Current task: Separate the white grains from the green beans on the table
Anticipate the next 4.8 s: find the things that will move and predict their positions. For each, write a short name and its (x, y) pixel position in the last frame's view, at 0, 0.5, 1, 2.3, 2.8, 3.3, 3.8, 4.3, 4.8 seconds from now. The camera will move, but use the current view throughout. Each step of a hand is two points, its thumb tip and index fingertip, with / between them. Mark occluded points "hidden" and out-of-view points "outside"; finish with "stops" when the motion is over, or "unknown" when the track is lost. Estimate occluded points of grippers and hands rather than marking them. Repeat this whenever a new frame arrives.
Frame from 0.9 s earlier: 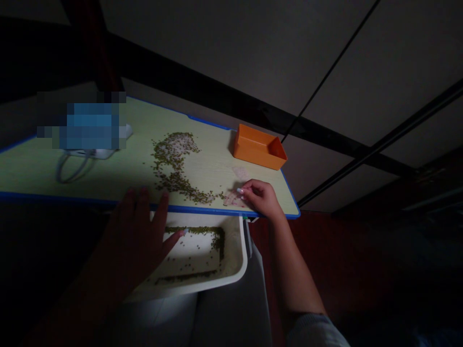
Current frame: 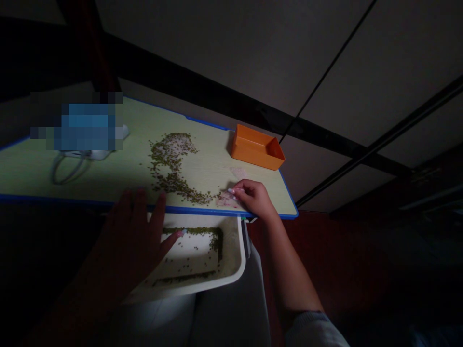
translucent pink plastic scraper: (227, 199) (230, 196) (234, 192) (231, 191) (230, 195) (228, 194) (225, 196) stops
right hand: (230, 190)/(234, 196) (234, 189)/(238, 194) (239, 186)/(242, 192) (237, 184)/(239, 190) (234, 187)/(238, 194) (232, 186)/(236, 192) (229, 188)/(233, 193) (225, 190)/(229, 195) (225, 189)/(228, 194)

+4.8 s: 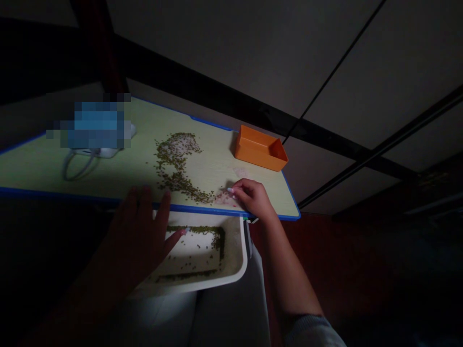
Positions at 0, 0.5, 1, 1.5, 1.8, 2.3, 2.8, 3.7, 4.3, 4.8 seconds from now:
translucent pink plastic scraper: (226, 197) (221, 196) (221, 197) (223, 195) (237, 184) (241, 178) (239, 178) (236, 181) stops
right hand: (228, 188)/(231, 194) (224, 189)/(227, 194) (224, 190)/(227, 195) (227, 188)/(231, 191) (246, 174)/(247, 182) (251, 172)/(250, 180) (250, 170)/(250, 184) (244, 172)/(245, 185) stops

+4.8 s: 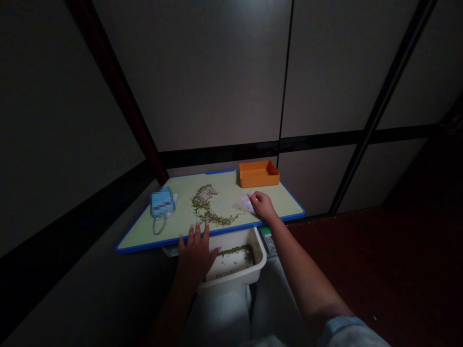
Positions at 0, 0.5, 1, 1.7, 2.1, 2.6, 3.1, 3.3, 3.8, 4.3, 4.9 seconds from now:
translucent pink plastic scraper: (245, 203) (242, 204) (243, 203) (252, 201) (250, 207) (251, 206) (252, 212) (251, 211) (249, 211) stops
right hand: (249, 194)/(253, 203) (247, 196)/(252, 204) (248, 197)/(252, 206) (256, 192)/(262, 200) (252, 202)/(257, 205) stops

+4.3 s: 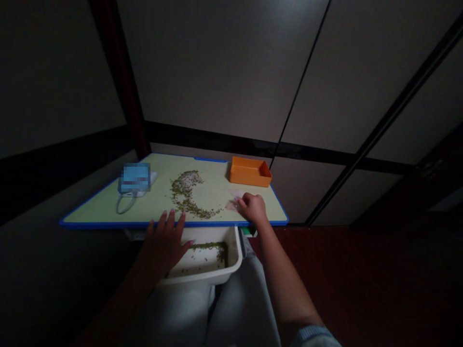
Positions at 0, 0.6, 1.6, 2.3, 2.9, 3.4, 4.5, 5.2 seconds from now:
translucent pink plastic scraper: (232, 204) (230, 205) (231, 201) (234, 199) (234, 199) (235, 195) hidden (283, 187)
right hand: (238, 199)/(242, 204) (235, 199)/(239, 204) (237, 196)/(239, 201) (239, 193)/(242, 199) (239, 194)/(241, 198) (239, 190)/(242, 190) unknown

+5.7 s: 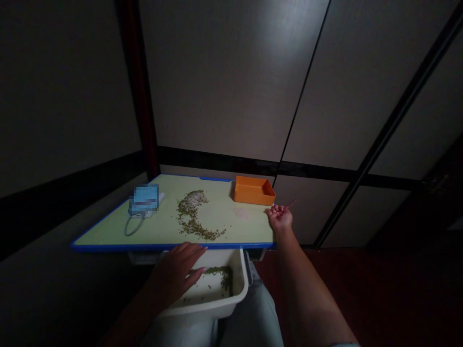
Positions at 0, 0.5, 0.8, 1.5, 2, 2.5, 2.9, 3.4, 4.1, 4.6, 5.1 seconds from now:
translucent pink plastic scraper: (289, 205) (286, 204) (286, 203) (285, 203) (285, 202) (284, 203) (256, 207) (226, 217) (230, 217) (224, 218) (228, 222)
left hand: (200, 267)/(206, 250) (199, 276)/(202, 262) (199, 266)/(205, 251) (198, 265)/(203, 245) (197, 262)/(201, 242) (192, 253)/(188, 237) (187, 253)/(171, 235) stops
right hand: (284, 207)/(283, 211) (283, 205)/(281, 210) (282, 205)/(281, 210) (282, 204)/(280, 209) (283, 204)/(280, 209) (282, 204)/(280, 209) (261, 199)/(263, 210) (229, 209)/(234, 214) (233, 211)/(236, 216) (226, 212)/(228, 217) (229, 215)/(232, 221)

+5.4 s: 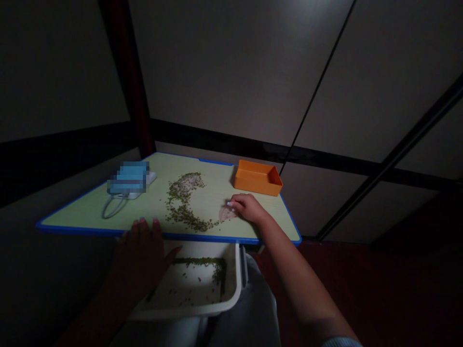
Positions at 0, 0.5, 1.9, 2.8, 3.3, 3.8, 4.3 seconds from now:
translucent pink plastic scraper: (226, 213) (238, 210) (232, 220) (230, 222) (229, 222) (226, 221) (224, 226)
right hand: (228, 204)/(232, 211) (240, 202)/(244, 210) (237, 212)/(242, 221) (235, 213)/(240, 223) (234, 214)/(238, 224) (230, 214)/(233, 222) (227, 217)/(230, 225)

